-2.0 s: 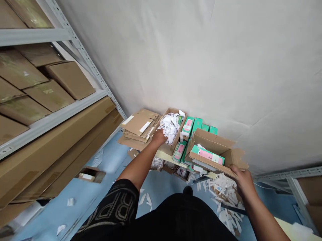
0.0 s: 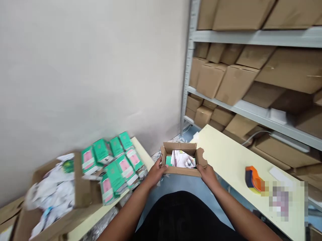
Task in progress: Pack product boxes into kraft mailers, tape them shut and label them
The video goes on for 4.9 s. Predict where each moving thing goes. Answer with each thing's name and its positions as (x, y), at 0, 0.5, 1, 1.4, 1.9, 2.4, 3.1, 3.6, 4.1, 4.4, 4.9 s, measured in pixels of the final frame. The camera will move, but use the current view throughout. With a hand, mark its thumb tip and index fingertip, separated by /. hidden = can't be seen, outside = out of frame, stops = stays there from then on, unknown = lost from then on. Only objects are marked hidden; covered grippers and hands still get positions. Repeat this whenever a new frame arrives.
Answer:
kraft mailer box: (182, 159) (221, 149) (227, 143) (231, 141) (233, 140) (232, 141) (231, 143) (231, 143) (229, 142) stops
green and pink product box: (170, 161) (209, 147) (218, 139) (222, 137) (226, 137) hidden hidden hidden hidden hidden hidden
crumpled white packing paper: (183, 159) (220, 152) (228, 147) (231, 146) (231, 143) hidden hidden hidden hidden hidden hidden
orange and blue tape dispenser: (256, 180) (256, 180) (256, 180) (256, 180) (256, 180) (256, 180) (252, 174) (256, 171) (235, 144) (233, 143) (232, 142)
left hand: (167, 164)/(164, 155) (206, 143)/(202, 139) unknown
right hand: (197, 164)/(197, 169) (234, 159)/(230, 161) (242, 153)/(238, 154) (236, 155)/(243, 152) (238, 152)/(240, 151) (237, 152)/(241, 151) (247, 172)/(248, 175) (255, 169)/(254, 175) (238, 141)/(240, 149) (235, 141)/(238, 148) (233, 140)/(237, 146)

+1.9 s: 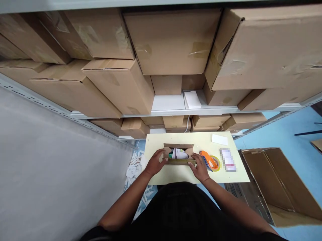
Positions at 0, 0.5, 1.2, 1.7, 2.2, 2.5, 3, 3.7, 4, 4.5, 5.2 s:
kraft mailer box: (179, 155) (179, 156) (179, 157) (179, 157) (177, 162) (176, 163) (177, 162) (177, 161) (178, 160) (179, 157) (179, 157)
orange and blue tape dispenser: (210, 161) (210, 161) (209, 158) (210, 158) (183, 158) (181, 158) (179, 158) (178, 157) (178, 156) (208, 156) (208, 165)
left hand: (167, 158)/(167, 151) (169, 158)/(171, 152) (168, 162)/(173, 155) (169, 160)/(172, 155) (168, 152)/(172, 154) (172, 152)/(172, 156) (166, 154)/(166, 157) (161, 157)/(160, 154) (172, 168)/(168, 154) (170, 165)/(168, 153) (170, 165)/(168, 153)
right hand: (190, 162)/(190, 156) (189, 161)/(192, 155) (206, 163)/(207, 163) (209, 162)/(211, 165) (183, 158)/(189, 161) (181, 158)/(187, 161) (179, 159)/(186, 160) (176, 157)/(183, 157) (176, 156)/(182, 154) (206, 154)/(215, 158) (202, 155)/(205, 161)

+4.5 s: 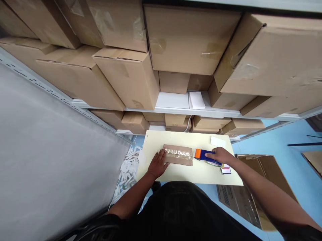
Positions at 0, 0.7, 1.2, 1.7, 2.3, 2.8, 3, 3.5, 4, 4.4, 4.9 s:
kraft mailer box: (178, 155) (178, 155) (178, 155) (178, 155) (182, 152) stops
orange and blue tape dispenser: (207, 157) (205, 166) (206, 161) (207, 161) (207, 161) (207, 160) (206, 158) (202, 174) (202, 182) (203, 181) (195, 182)
left hand: (168, 163)/(167, 151) (168, 163)/(167, 151) (166, 158)/(165, 149) (163, 146)/(165, 151) (169, 152)/(168, 152) (169, 157)/(168, 156) (181, 158)/(181, 159) (197, 161)/(194, 164) (200, 162)/(196, 163) (200, 155)/(198, 153) (200, 153)/(201, 151)
right hand: (205, 154)/(213, 159) (200, 156)/(203, 162) (207, 164)/(209, 168) (198, 156)/(195, 158) (194, 155)/(192, 155) (204, 164)/(205, 163) (205, 164)/(206, 164) (204, 176)/(204, 181) (206, 181)/(204, 191) (206, 176)/(200, 180) (200, 176)/(194, 177)

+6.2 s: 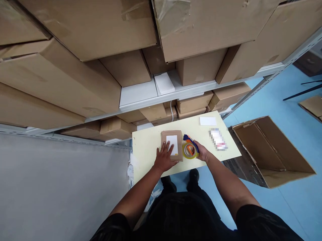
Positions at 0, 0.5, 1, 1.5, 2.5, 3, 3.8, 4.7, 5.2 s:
kraft mailer box: (172, 146) (171, 144) (168, 146) (168, 144) (167, 141) (162, 148) (165, 147) (165, 144) (165, 144)
orange and blue tape dispenser: (190, 147) (189, 165) (190, 144) (187, 160) (182, 169) (185, 144) (185, 145) (178, 173) (196, 160)
left hand: (178, 162)/(173, 144) (181, 158)/(172, 143) (174, 157)/(170, 142) (176, 156)/(169, 142) (175, 155)/(169, 140) (169, 159)/(167, 143) (171, 166)/(168, 147) (174, 160)/(167, 143) (174, 160)/(167, 143)
right hand: (193, 141)/(188, 146) (194, 158)/(186, 160) (191, 137)/(188, 142) (192, 154)/(185, 155) (188, 162)/(180, 163) (185, 136)/(183, 141) (186, 138)/(183, 142) (172, 163)/(174, 163) (198, 159)/(200, 165)

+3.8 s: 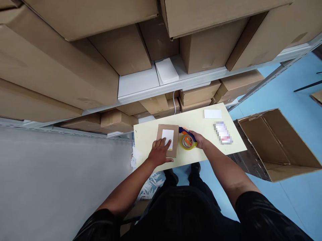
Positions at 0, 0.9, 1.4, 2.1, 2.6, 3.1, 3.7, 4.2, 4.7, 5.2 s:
orange and blue tape dispenser: (188, 139) (180, 167) (199, 154) (200, 134) (143, 86) (135, 83) (134, 79) stops
left hand: (173, 160)/(170, 141) (177, 154)/(170, 137) (176, 154)/(170, 137) (176, 153)/(170, 137) (155, 160)/(156, 153) (147, 162)/(149, 156) (157, 130)/(157, 124) (155, 140)/(157, 146) (155, 143)/(156, 143) (156, 145)/(157, 144)
right hand: (189, 131)/(186, 135) (175, 157)/(176, 157) (202, 154)/(203, 159) (202, 136)/(205, 141) (140, 96)/(147, 95) (130, 92)/(135, 83) (178, 149)/(177, 154) unknown

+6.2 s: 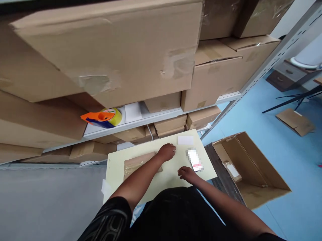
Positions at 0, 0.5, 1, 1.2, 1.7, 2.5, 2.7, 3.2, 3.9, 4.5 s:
white shipping label: (186, 140) (186, 140) (186, 139) (185, 138) (189, 137) (205, 141) (212, 141) (181, 139) (143, 165) (130, 166)
left hand: (174, 152)/(176, 153) (181, 144)/(182, 143) (179, 142)/(180, 143) (180, 143)/(180, 143) (187, 134)/(185, 132) (190, 142)/(193, 136) (192, 141)/(193, 137) (164, 136)/(167, 141) (117, 175)/(126, 178) (93, 192)/(103, 189)
right hand: (177, 170)/(178, 173) (183, 165)/(182, 166) (182, 163)/(181, 165) (182, 161)/(180, 163) (194, 141)/(194, 141) (212, 138)/(213, 144) (216, 142)/(216, 146) (189, 143)/(190, 144) (148, 159)/(152, 156) (115, 178)/(125, 165)

